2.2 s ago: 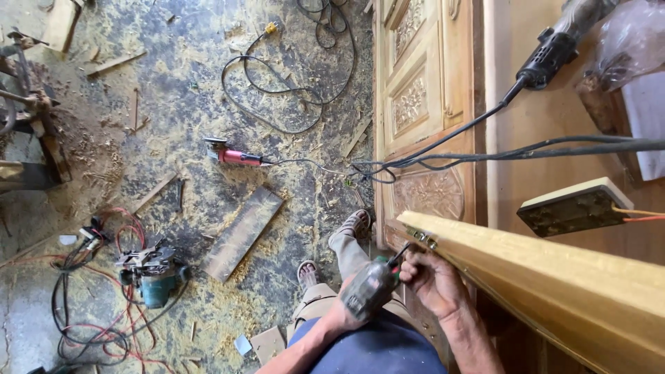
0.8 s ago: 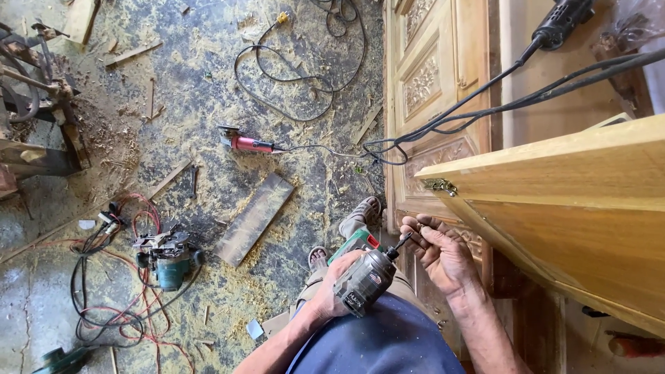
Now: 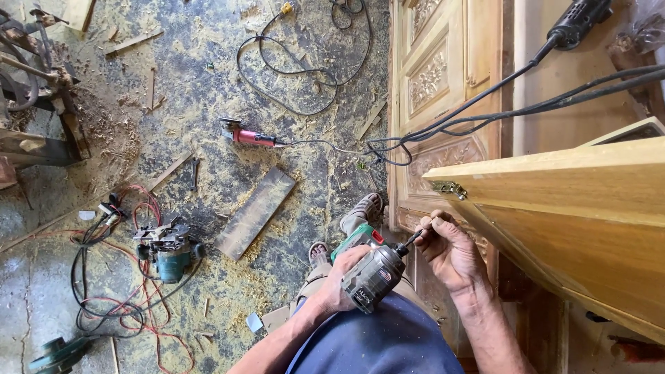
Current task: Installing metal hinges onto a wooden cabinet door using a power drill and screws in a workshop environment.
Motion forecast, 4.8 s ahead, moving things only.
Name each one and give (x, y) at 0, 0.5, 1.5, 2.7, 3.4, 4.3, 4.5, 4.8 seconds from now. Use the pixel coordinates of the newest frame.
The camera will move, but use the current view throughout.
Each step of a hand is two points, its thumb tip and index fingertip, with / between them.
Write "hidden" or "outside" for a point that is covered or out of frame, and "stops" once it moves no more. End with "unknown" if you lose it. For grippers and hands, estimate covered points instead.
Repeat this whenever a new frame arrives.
grey and green cordless drill: (373, 275) (374, 272) (373, 270) (385, 237) (389, 226) (400, 247) (407, 242) (407, 238)
small metal screw: (425, 229) (424, 228) (423, 227) (428, 194) (435, 189) (439, 193) (446, 194) (447, 191)
left hand: (382, 286)/(382, 255) (382, 275)/(380, 259) (380, 284)/(379, 256) (395, 244)/(392, 220) (399, 237)/(394, 222) (402, 239)/(414, 232) (409, 235)/(421, 229) (405, 234)/(417, 228)
right hand: (435, 224)/(434, 218) (430, 223)/(420, 214) (430, 227)/(424, 220) (432, 193)/(421, 191) (436, 202)/(423, 193) (438, 222)/(434, 205) (446, 224)/(441, 202) (445, 220)/(441, 200)

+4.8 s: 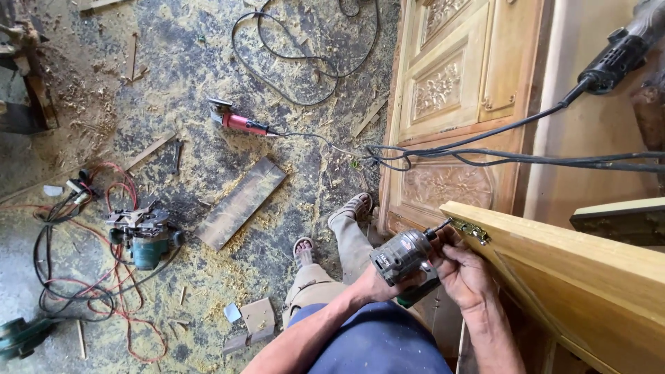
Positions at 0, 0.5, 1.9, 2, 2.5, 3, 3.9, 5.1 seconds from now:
grey and green cordless drill: (401, 257) (389, 257) (377, 289) (376, 289) (379, 288) (386, 289) (418, 282) (416, 279)
small metal screw: hidden hidden (429, 249) (429, 249) (432, 248) (437, 248) (473, 230) hidden
left hand: (400, 252)/(412, 247) (390, 248)/(403, 245) (384, 291)/(384, 276) (383, 293)/(378, 281) (387, 290)/(389, 271) (391, 297)/(391, 264) (426, 281)/(426, 255) (421, 279)/(427, 260)
right hand: (445, 250)/(444, 228) (440, 239)/(432, 234) (433, 246)/(428, 239) (432, 246)/(427, 240) (438, 249)/(432, 245) (443, 248)/(441, 245) (473, 236)/(459, 228) (467, 252)/(454, 232)

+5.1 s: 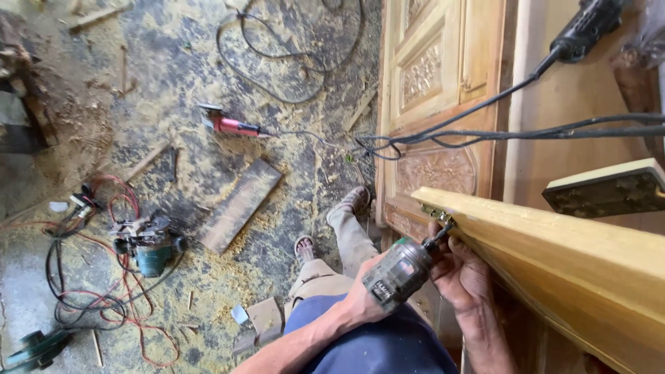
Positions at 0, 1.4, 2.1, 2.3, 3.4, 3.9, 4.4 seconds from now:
grey and green cordless drill: (398, 273) (246, 197) (229, 166) (226, 167) hidden hidden (482, 367)
wooden cabinet door: (566, 272) (560, 267) (555, 268) (559, 270) outside outside outside
left hand: (403, 274)/(409, 254) (254, 211)/(247, 206) (233, 182)/(226, 180) (231, 184)/(225, 183) unknown
right hand: (451, 243)/(439, 223) (426, 219)/(425, 222) (428, 223)/(431, 226) (424, 222)/(424, 221) (411, 212)/(419, 217) (423, 222)/(431, 219) (423, 348)/(423, 348)

